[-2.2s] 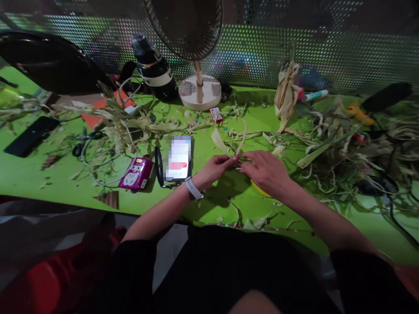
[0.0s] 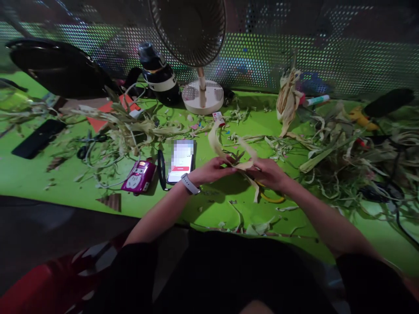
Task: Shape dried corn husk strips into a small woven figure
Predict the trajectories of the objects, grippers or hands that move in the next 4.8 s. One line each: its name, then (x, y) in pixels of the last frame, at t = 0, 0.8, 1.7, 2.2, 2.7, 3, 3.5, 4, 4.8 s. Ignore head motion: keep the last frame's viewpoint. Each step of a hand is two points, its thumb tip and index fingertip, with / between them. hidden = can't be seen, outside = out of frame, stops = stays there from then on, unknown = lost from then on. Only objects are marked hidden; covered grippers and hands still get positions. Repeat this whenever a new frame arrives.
knotted dried corn husk strips: (237, 166) (235, 163) (241, 167) (243, 165) (246, 163) (245, 162) (236, 161) (237, 167) (242, 168)
left hand: (239, 172)/(239, 171) (238, 158)/(232, 167) (243, 172)/(235, 181) (244, 171)/(244, 161) (244, 166)/(242, 165) (249, 168)/(244, 166) (240, 161)/(235, 162) (244, 173)/(241, 162) (245, 167)/(242, 169)
right hand: (245, 170)/(242, 173) (245, 172)/(239, 163) (245, 176)/(239, 175) (246, 166)/(242, 168) (247, 160)/(247, 162) (246, 161)/(244, 163) (244, 167)/(245, 168) (243, 175)/(242, 172) (243, 168)/(247, 166)

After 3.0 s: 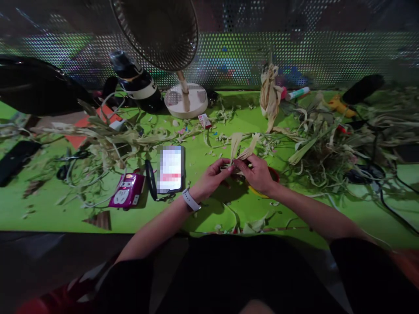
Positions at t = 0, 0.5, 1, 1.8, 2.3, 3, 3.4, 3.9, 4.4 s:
knotted dried corn husk strips: (234, 162) (226, 162) (226, 169) (231, 169) (224, 159) (222, 156) (223, 158) stops
left hand: (237, 168)/(234, 166) (228, 162)/(224, 164) (233, 174)/(230, 162) (233, 168)/(231, 169) (224, 161)/(222, 158) (224, 158)/(220, 156) (226, 161)/(221, 158) (227, 161)/(222, 159) (228, 162)/(224, 160)
right hand: (234, 162)/(234, 163) (234, 167)/(236, 168) (233, 176)/(232, 173) (232, 169)/(237, 166) (235, 172)/(239, 168) (237, 169)/(230, 164) (237, 172)/(230, 168) (237, 168)/(231, 164) (229, 172)/(228, 171)

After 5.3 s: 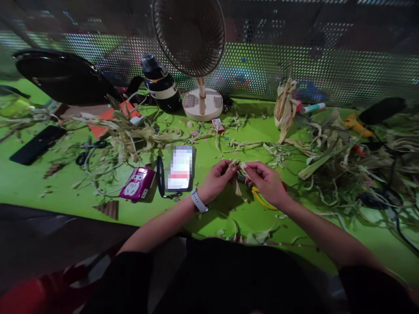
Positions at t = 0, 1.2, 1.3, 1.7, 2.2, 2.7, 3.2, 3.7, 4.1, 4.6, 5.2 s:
knotted dried corn husk strips: (238, 167) (239, 165) (241, 170) (248, 180) (250, 181) (251, 188) (240, 171) (235, 159) (234, 163) (233, 161) (236, 168)
left hand: (241, 168)/(237, 167) (239, 168)/(239, 167) (243, 175)/(242, 175) (251, 187)/(252, 186) (250, 188)/(253, 183) (260, 191)/(249, 201) (243, 169)/(243, 176) (240, 161)/(242, 159) (243, 162)/(242, 162) (239, 162)/(239, 158) (247, 172)/(244, 180)
right hand: (244, 172)/(243, 172) (247, 173)/(247, 153) (246, 173)/(245, 156) (246, 169)/(249, 173) (251, 158)/(248, 166) (243, 164)/(243, 172) (250, 167)/(252, 171) (261, 163)/(261, 165) (235, 185)/(238, 190) (251, 163)/(247, 173) (253, 163)/(254, 177)

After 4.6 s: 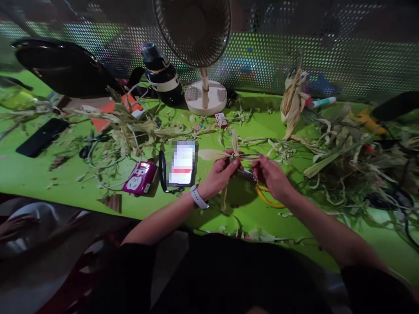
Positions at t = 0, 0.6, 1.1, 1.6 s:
knotted dried corn husk strips: (236, 157) (239, 165) (240, 168) (247, 174)
left hand: (242, 159)/(242, 153) (251, 168)/(247, 177) (247, 170)/(239, 180) (251, 178)/(254, 182)
right hand: (255, 159)/(250, 170) (256, 159)/(257, 174) (280, 139)/(273, 144) (254, 167)/(245, 169)

